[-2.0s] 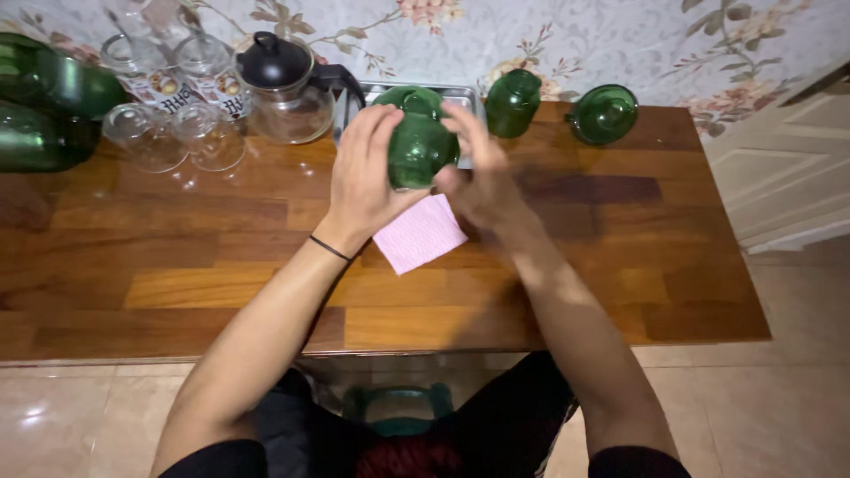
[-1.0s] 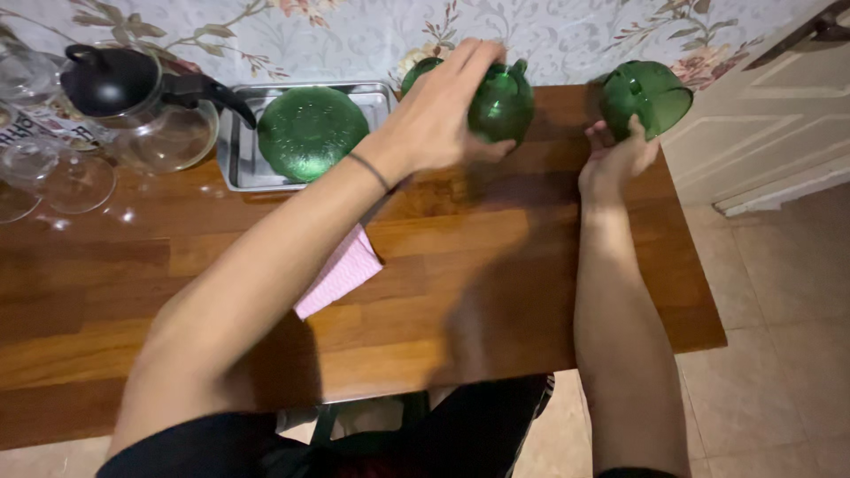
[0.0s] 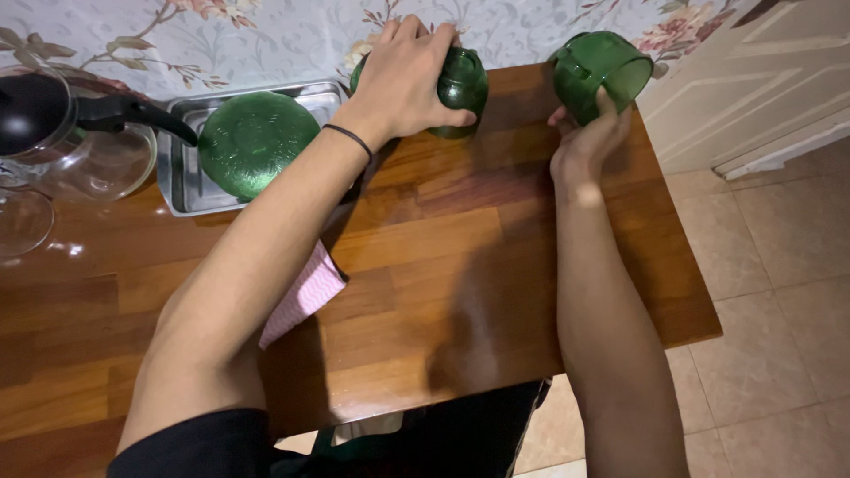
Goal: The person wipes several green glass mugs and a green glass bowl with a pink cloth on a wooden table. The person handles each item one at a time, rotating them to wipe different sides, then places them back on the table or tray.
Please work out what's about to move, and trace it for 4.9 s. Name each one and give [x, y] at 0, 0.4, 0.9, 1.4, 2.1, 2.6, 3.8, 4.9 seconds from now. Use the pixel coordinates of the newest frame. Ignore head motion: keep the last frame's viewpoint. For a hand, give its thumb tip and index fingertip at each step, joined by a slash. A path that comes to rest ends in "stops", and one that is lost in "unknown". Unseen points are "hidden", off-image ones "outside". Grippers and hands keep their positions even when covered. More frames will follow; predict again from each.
green glass mug: [599, 77] [597, 77] [594, 79] [587, 83] [581, 82] [550, 90] [17, 213] [106, 254]
pink cloth: [305, 292] [305, 292] [305, 292] [305, 292] [305, 292] [305, 292] [245, 215] [307, 195]
left hand: [466, 121]/[449, 41] [468, 119]/[448, 46] [464, 117]/[445, 46] [461, 116]/[450, 45] [456, 111]/[465, 37] [460, 117]/outside [137, 217]/outside [216, 255]/[129, 162]
right hand: [606, 88]/[606, 71] [603, 88]/[599, 72] [600, 89]/[596, 73] [597, 92]/[595, 75] [593, 89]/[589, 73] [573, 81]/[578, 66] [232, 218]/[242, 197] [302, 192]/[279, 164]

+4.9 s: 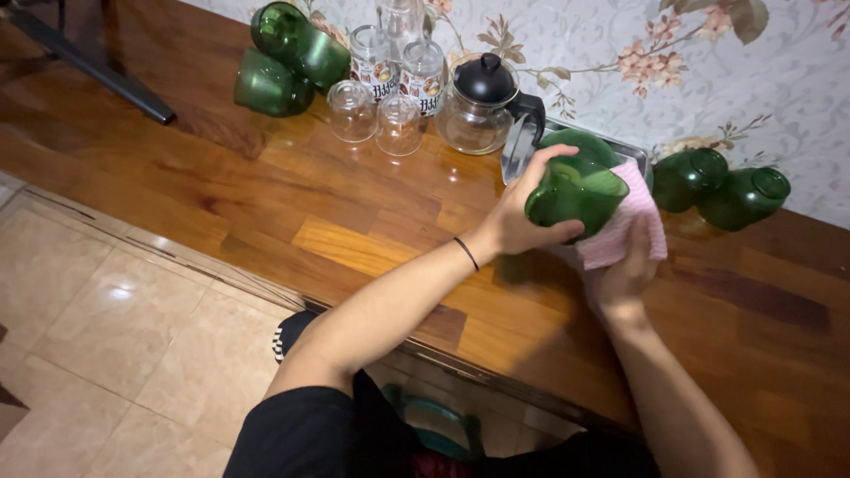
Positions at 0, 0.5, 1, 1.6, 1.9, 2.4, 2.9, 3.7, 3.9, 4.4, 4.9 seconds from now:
green glass mug: [578, 197] [568, 197] [570, 190] [580, 193] [574, 200] [566, 204] [573, 208] [535, 157] [525, 151] [523, 156] [587, 212]
pink cloth: [627, 222] [601, 234] [621, 217] [623, 220] [613, 214] [604, 248] [611, 252] [589, 187] [579, 177] [578, 182] [587, 260]
left hand: [577, 229]/[572, 147] [565, 217]/[559, 148] [576, 213]/[559, 142] [586, 229]/[570, 150] [568, 217]/[565, 152] [557, 206]/[570, 161] [571, 209]/[578, 168] [528, 161]/[527, 119] [516, 153]/[514, 112] [519, 159]/[510, 118] [587, 234]/[582, 166]
right hand: [645, 219]/[623, 191] [625, 210]/[600, 191] [643, 218]/[625, 191] [627, 230]/[638, 184] [637, 214]/[612, 208] [812, 212]/[735, 210] [837, 276]/outside [655, 258]/[658, 254] [586, 252]/[584, 240] [604, 235]/[607, 230] [613, 234]/[597, 211]

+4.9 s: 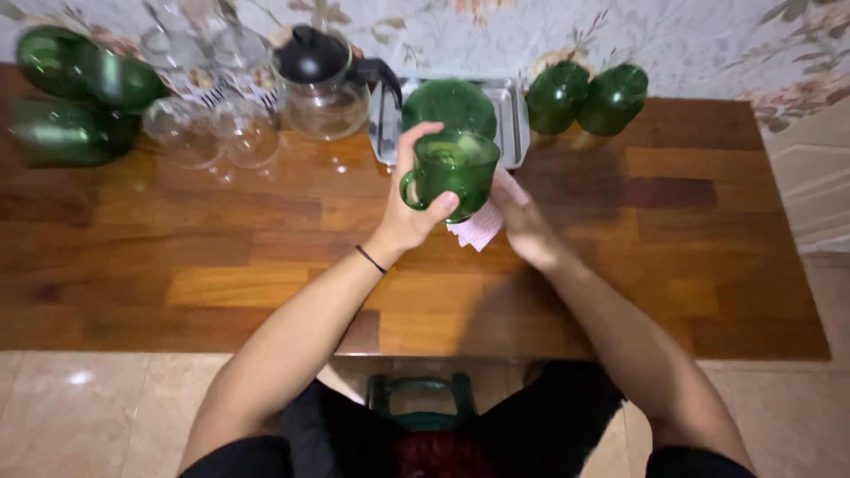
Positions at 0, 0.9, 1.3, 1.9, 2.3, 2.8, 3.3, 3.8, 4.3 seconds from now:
green glass mug: [453, 173] [441, 163] [411, 149] [420, 161] [435, 167] [443, 170] [431, 159] [449, 168] [443, 165]
pink cloth: [487, 212] [504, 165] [545, 129] [522, 136] [500, 175] [507, 157] [494, 166] [503, 159] [498, 174]
left hand: [458, 198]/[434, 125] [456, 189]/[416, 115] [426, 169]/[385, 101] [417, 185]/[415, 120] [420, 179]/[436, 134] [449, 188]/[438, 129] [443, 183]/[415, 113] [464, 206]/[429, 118] [460, 193]/[427, 119]
right hand: [497, 182]/[479, 161] [491, 177]/[487, 153] [557, 141]/[556, 114] [535, 141]/[525, 121] [501, 158]/[493, 174] [497, 170]/[487, 141] [476, 193]/[478, 161] [494, 192]/[480, 170] [505, 189]/[505, 141]

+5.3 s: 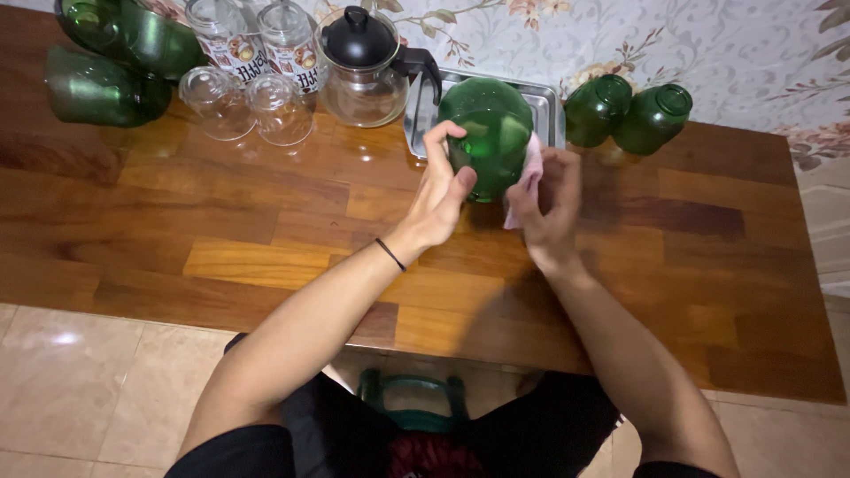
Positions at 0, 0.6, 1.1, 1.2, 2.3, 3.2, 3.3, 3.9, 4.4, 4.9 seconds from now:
green glass mug: [489, 155] [472, 156] [467, 160] [480, 161] [475, 147] [599, 119] [595, 119] [588, 124] [582, 124] [491, 157]
pink cloth: [527, 175] [509, 165] [506, 166] [526, 166] [540, 179] [573, 179] [571, 180] [567, 183] [563, 184] [522, 203]
left hand: [471, 171]/[457, 125] [434, 144]/[439, 131] [453, 150]/[441, 127] [457, 156]/[450, 134] [479, 170]/[441, 132] [480, 200]/[489, 184] [480, 201]/[488, 184] [463, 195]/[468, 185] [467, 175]/[464, 171] [508, 202]/[470, 101]
right hand: [514, 180]/[535, 158] [500, 188]/[500, 152] [502, 195]/[495, 160] [520, 183]/[514, 139] [527, 178]/[524, 148] [623, 130]/[622, 114] [620, 130]/[617, 115] [616, 130]/[611, 114] [613, 129]/[605, 115] [517, 168]/[521, 135]

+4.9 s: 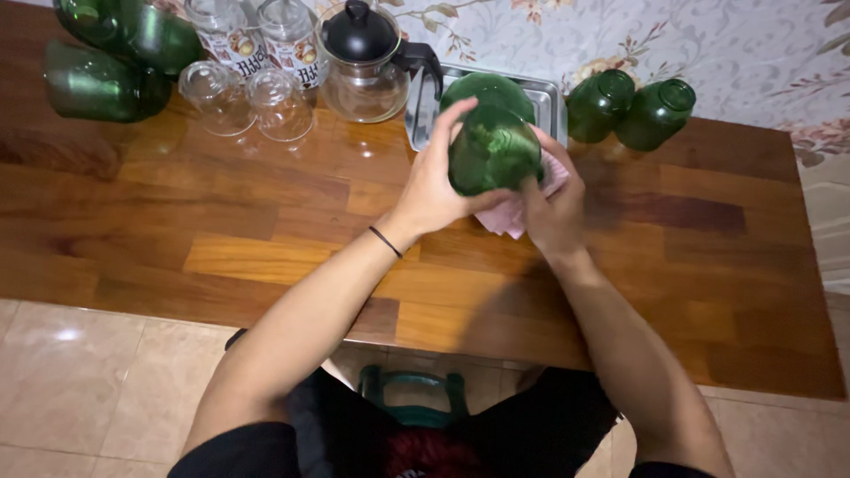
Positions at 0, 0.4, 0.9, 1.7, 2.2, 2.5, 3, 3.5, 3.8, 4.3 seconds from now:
green glass mug: [494, 151] [483, 135] [480, 130] [482, 129] [471, 139] [475, 147] [470, 143] [471, 142] stops
pink cloth: [523, 199] [520, 186] [536, 153] [535, 159] [519, 161] [531, 161] [525, 162] [524, 166] [524, 168] [532, 163]
left hand: [510, 198]/[475, 93] [481, 149]/[446, 87] [491, 151]/[461, 92] [508, 163]/[462, 82] [490, 155]/[458, 92] [488, 164]/[466, 100] [477, 158]/[461, 99] [486, 161]/[456, 86] [488, 164]/[455, 87] [492, 168]/[450, 81]
right hand: [520, 164]/[525, 131] [534, 170]/[525, 143] [525, 181]/[534, 127] [529, 171]/[538, 109] [511, 184]/[524, 131] [518, 183]/[527, 135] [516, 173]/[527, 127] [520, 192]/[533, 137] [515, 190]/[528, 140] [522, 184]/[528, 130]

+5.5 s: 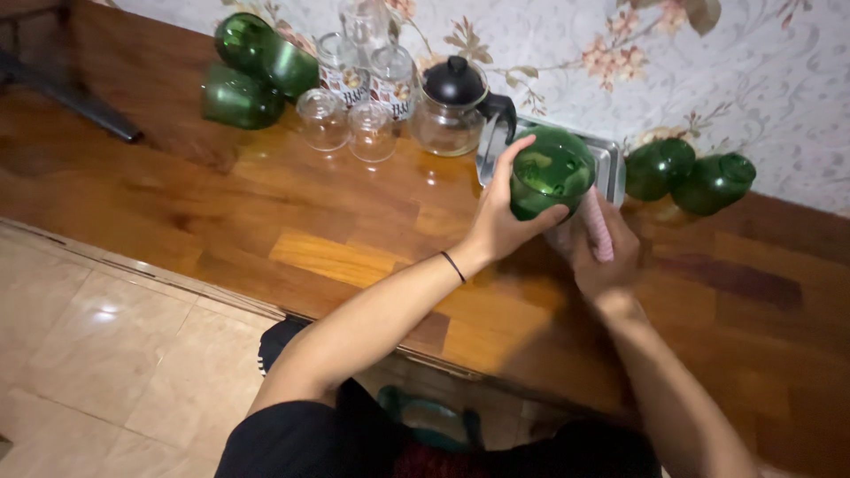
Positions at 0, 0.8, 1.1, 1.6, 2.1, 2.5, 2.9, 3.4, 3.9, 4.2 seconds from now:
green glass mug: [549, 182] [543, 193] [544, 200] [554, 201] [561, 204] [563, 206] [563, 206] [536, 193] [547, 200] [574, 236]
pink cloth: [595, 226] [583, 210] [590, 212] [604, 212] [608, 208] [612, 208] [612, 207] [572, 208] [603, 203] [611, 207]
left hand: [563, 212]/[530, 136] [555, 193]/[535, 153] [548, 195]/[533, 160] [525, 186]/[535, 159] [533, 190]/[544, 160] [539, 192]/[545, 162] [540, 192]/[544, 161] [543, 194]/[529, 151] [538, 196]/[530, 155] [572, 253]/[569, 190]
right hand: [580, 218]/[589, 182] [563, 246]/[581, 202] [573, 244]/[591, 200] [587, 230]/[616, 181] [604, 221]/[620, 177] [605, 219]/[617, 176] [605, 219]/[618, 175] [549, 247]/[569, 199] [589, 218]/[604, 177] [588, 217]/[590, 196]

